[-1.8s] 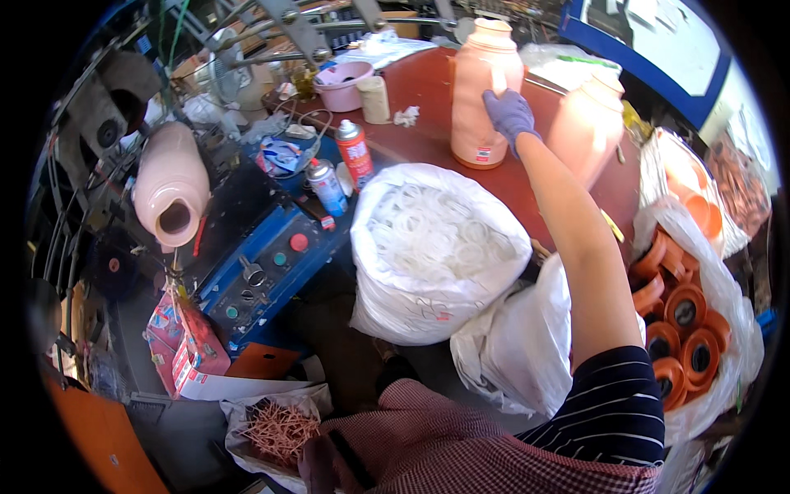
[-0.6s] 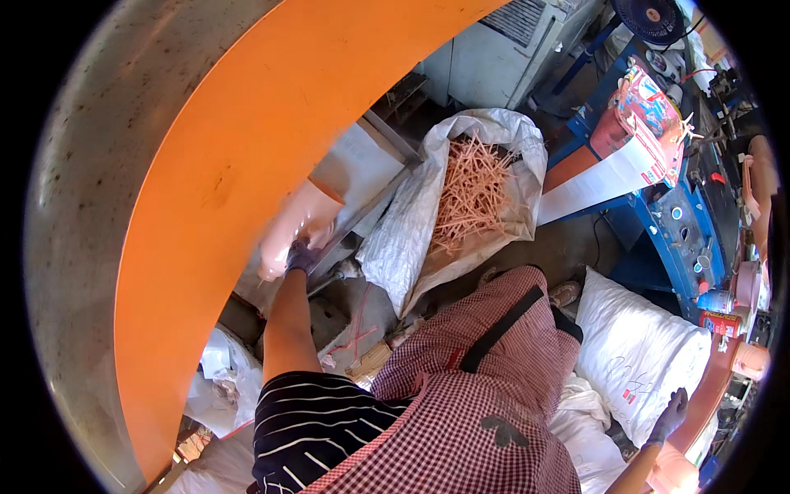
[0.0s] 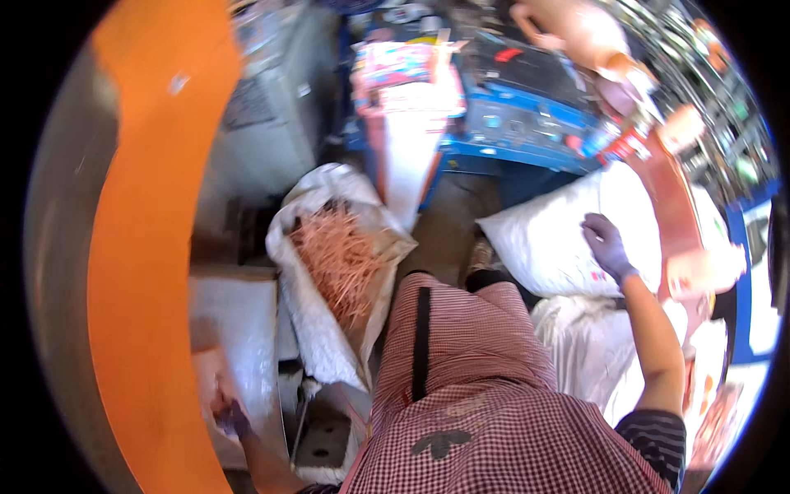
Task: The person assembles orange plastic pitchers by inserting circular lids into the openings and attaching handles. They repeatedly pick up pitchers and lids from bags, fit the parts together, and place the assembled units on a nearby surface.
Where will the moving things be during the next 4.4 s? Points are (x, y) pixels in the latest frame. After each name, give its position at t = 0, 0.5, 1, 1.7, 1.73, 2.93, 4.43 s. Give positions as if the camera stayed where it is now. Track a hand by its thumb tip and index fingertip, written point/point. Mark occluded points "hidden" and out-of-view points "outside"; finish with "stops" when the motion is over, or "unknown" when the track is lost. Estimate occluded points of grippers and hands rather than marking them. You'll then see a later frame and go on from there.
peach plastic pitcher with a hole: (212, 383) (269, 362) (417, 260) (455, 280) (447, 282) (409, 289) (466, 275)
yellow-handled knife: (684, 321) (684, 321) (684, 321) (673, 333) (671, 328) (471, 249) (607, 236)
left hand: (234, 395)/(222, 392) (329, 325)/(313, 305) (415, 309)/(406, 279) (413, 331)/(409, 312) (406, 340)/(402, 322) (366, 305)/(357, 286) (446, 303)/(426, 285)
right hand: (587, 231)/(585, 227) (611, 254)/(608, 251) (645, 297)/(648, 286) (675, 334)/(677, 335) (672, 329)/(673, 330) (474, 250)/(471, 260) (593, 245)/(598, 244)

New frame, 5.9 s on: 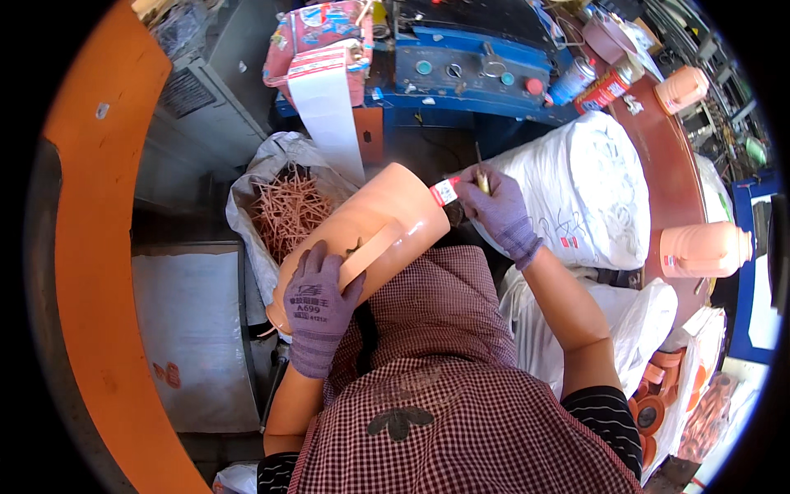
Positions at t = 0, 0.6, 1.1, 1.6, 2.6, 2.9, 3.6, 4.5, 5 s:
peach plastic pitcher with a hole: (362, 245) (377, 252) (383, 262) (268, 351) outside (254, 453) (548, 301) (707, 297) (704, 308)
yellow-handled knife: (483, 180) (464, 207) (503, 265) (490, 268) (407, 253) (422, 271) (540, 311) (674, 329) (709, 314)
red and white label sticker: (446, 191) (434, 222) (462, 290) (437, 285) (396, 274) (410, 296) (499, 339) hidden hidden
left hand: (356, 275)/(335, 260) (377, 287)/(357, 270) (378, 318)/(366, 302) (277, 362)/(246, 345) (288, 465)/(267, 457) (254, 453)/(225, 440) (456, 281)/(492, 196) (310, 282)/(305, 266) (272, 388)/(266, 385)
right hand: (454, 186)/(456, 186) (447, 216)/(451, 214) (482, 286)/(478, 280) (479, 288)/(476, 281) (396, 268)/(394, 263) (412, 289)/(400, 281) (522, 336)/(509, 305) (685, 320)/(683, 314) (686, 308)/(684, 304)

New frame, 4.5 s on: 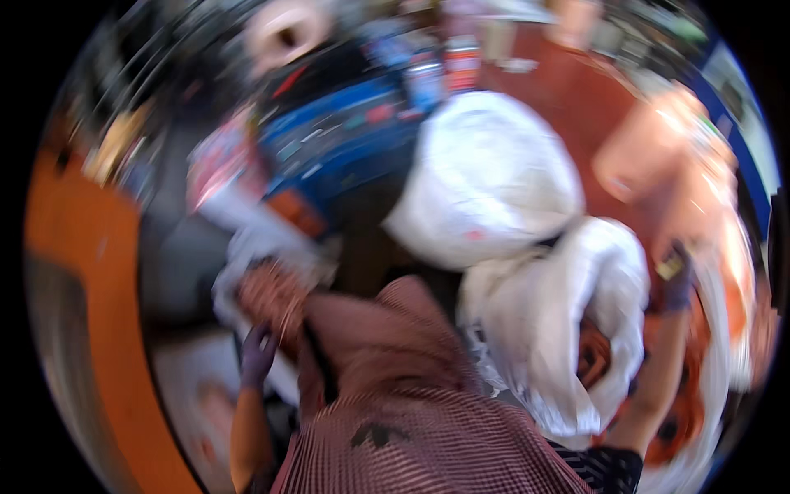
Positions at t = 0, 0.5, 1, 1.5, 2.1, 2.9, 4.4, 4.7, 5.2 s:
peach plastic pitcher: (217, 414) (217, 414) (217, 414) (216, 424) (207, 431) (176, 376) (397, 299) (717, 202) (697, 231)
yellow-handled knife: (669, 266) (702, 227) (686, 227) (635, 223) (501, 219) (418, 263) (481, 318) (705, 306) (652, 266)
red and white label sticker: hidden hidden hidden hidden hidden hidden (421, 348) (676, 267) (653, 241)
left hand: (274, 340)/(269, 329) (280, 439)/(276, 439) (271, 422)/(271, 422) (252, 428)/(255, 427) (245, 440)/(224, 448) (213, 391)/(212, 387) (247, 285)/(227, 248) (313, 293)/(314, 269) (335, 314)/(339, 292)
right hand: (677, 249)/(673, 244) (673, 236)/(671, 233) (671, 234)/(671, 231) (663, 220)/(666, 212) (472, 205)/(479, 184) (399, 261)/(400, 248) (445, 346)/(441, 331) (685, 283)/(687, 273) (659, 249)/(661, 249)

